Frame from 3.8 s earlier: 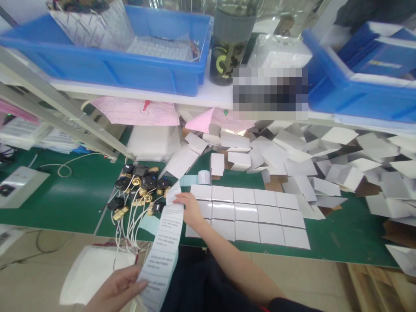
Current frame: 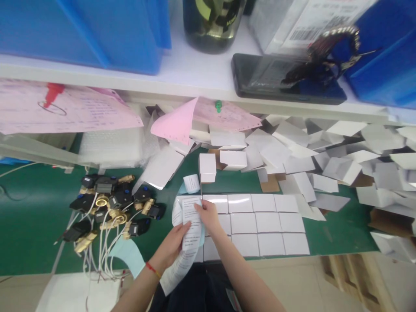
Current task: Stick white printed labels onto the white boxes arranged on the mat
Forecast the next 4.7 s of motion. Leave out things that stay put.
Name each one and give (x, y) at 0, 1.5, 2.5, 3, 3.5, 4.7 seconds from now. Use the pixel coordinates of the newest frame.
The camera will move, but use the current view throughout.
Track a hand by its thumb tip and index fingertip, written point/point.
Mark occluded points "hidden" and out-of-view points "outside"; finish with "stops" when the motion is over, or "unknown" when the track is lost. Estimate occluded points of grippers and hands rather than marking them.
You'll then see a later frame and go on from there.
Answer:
long strip of printed labels: (189, 238) (185, 248) (184, 250) (186, 247) (184, 253) (185, 264)
white printed label: hidden hidden hidden hidden (188, 225) (190, 238)
left hand: (192, 221)/(195, 223) (189, 223)/(198, 208) (191, 220)/(199, 206) (188, 220)/(194, 206) (183, 222)/(182, 208) (189, 235)/(183, 245)
right hand: (194, 206)/(193, 208) (197, 205)/(195, 216) (197, 206)/(194, 215) (195, 209)/(196, 217) (187, 239)/(186, 238) (194, 236)/(193, 239)

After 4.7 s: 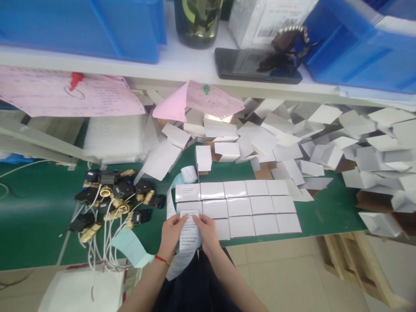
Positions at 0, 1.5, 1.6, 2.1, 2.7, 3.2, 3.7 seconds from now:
long strip of printed labels: (186, 241) (189, 249) (189, 249) (189, 251) (187, 247) (182, 246) (188, 259)
white printed label: (190, 218) (188, 210) stops
left hand: (188, 215)/(184, 225) (189, 227)/(197, 212) (190, 227)/(198, 212) (191, 226)/(198, 211) (190, 222)/(196, 211) (178, 223)/(184, 211) (183, 229)/(186, 218)
right hand: (193, 217)/(193, 221) (196, 212)/(197, 222) (196, 212)/(197, 222) (196, 213)/(197, 222) (194, 216)/(195, 223) (191, 221)/(190, 222) (191, 256)/(189, 249)

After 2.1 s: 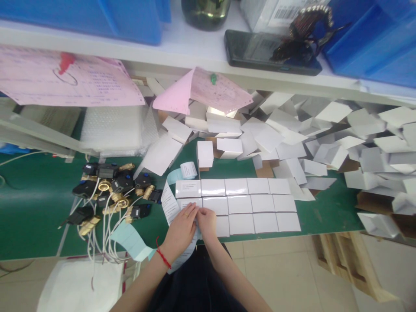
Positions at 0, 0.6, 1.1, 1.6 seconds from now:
left hand: (191, 222)/(198, 208) (190, 219)/(196, 207) (178, 219)/(183, 207) (183, 225)/(185, 214)
right hand: (196, 209)/(197, 219) (194, 213)/(195, 219) (191, 218)/(189, 218) (190, 252)/(188, 245)

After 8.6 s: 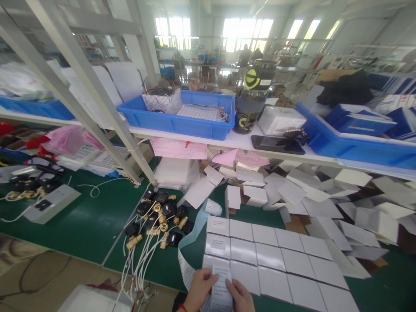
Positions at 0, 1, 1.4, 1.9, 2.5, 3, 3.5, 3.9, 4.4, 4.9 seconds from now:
white printed label: (221, 272) (221, 277) (221, 277) (221, 277) (221, 276) (221, 277) (221, 277) (220, 279) (220, 279) (226, 280)
left hand: (220, 272)/(212, 284) (220, 279)/(214, 289) (219, 278)/(213, 290) (220, 279)/(213, 290) (220, 278)/(214, 289) (220, 278)/(213, 289) (220, 280)/(213, 288) (217, 282)/(211, 290) (219, 283)/(211, 292) (226, 284)/(216, 292)
right hand: (227, 280)/(224, 283) (225, 284)/(224, 288) (225, 285)/(224, 288) (225, 284)/(224, 288) (226, 283)/(224, 287) (227, 284)/(224, 287) (227, 284)/(225, 288) (225, 287)/(224, 290) (225, 286)/(224, 288) (232, 288)/(229, 290)

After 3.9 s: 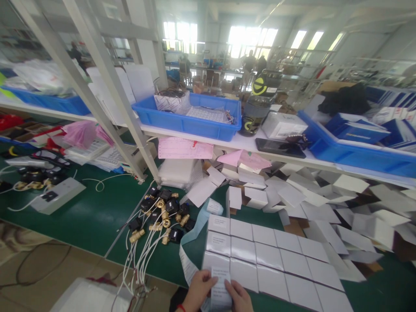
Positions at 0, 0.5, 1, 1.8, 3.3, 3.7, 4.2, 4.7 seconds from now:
left hand: (218, 276)/(212, 284) (220, 276)/(212, 286) (227, 278)/(216, 286) (226, 273)/(215, 281) (223, 276)/(214, 281) stops
right hand: (226, 280)/(224, 284) (226, 279)/(224, 283) (233, 282)/(229, 285) (232, 274)/(230, 276) (229, 278)/(228, 282) (229, 279)/(226, 280) (230, 279)/(228, 281) (230, 280)/(228, 283)

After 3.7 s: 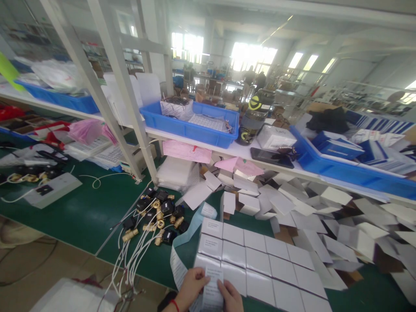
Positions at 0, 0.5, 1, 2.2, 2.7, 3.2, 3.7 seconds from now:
long strip of printed labels: (178, 266) (178, 266) (179, 267) (187, 261) stops
white printed label: (214, 274) (215, 274) (215, 276) (211, 263) stops
left hand: (211, 277)/(203, 282) (212, 277)/(205, 281) (213, 278)/(204, 283) (207, 267)/(204, 271) (210, 278)/(216, 269) (211, 282)/(220, 272) (212, 282)/(221, 273)
right hand: (218, 279)/(216, 282) (220, 279)/(218, 283) (220, 281)/(217, 285) (217, 269)/(215, 278) (215, 267)/(212, 275) (216, 273)/(211, 277) (217, 273)/(213, 281)

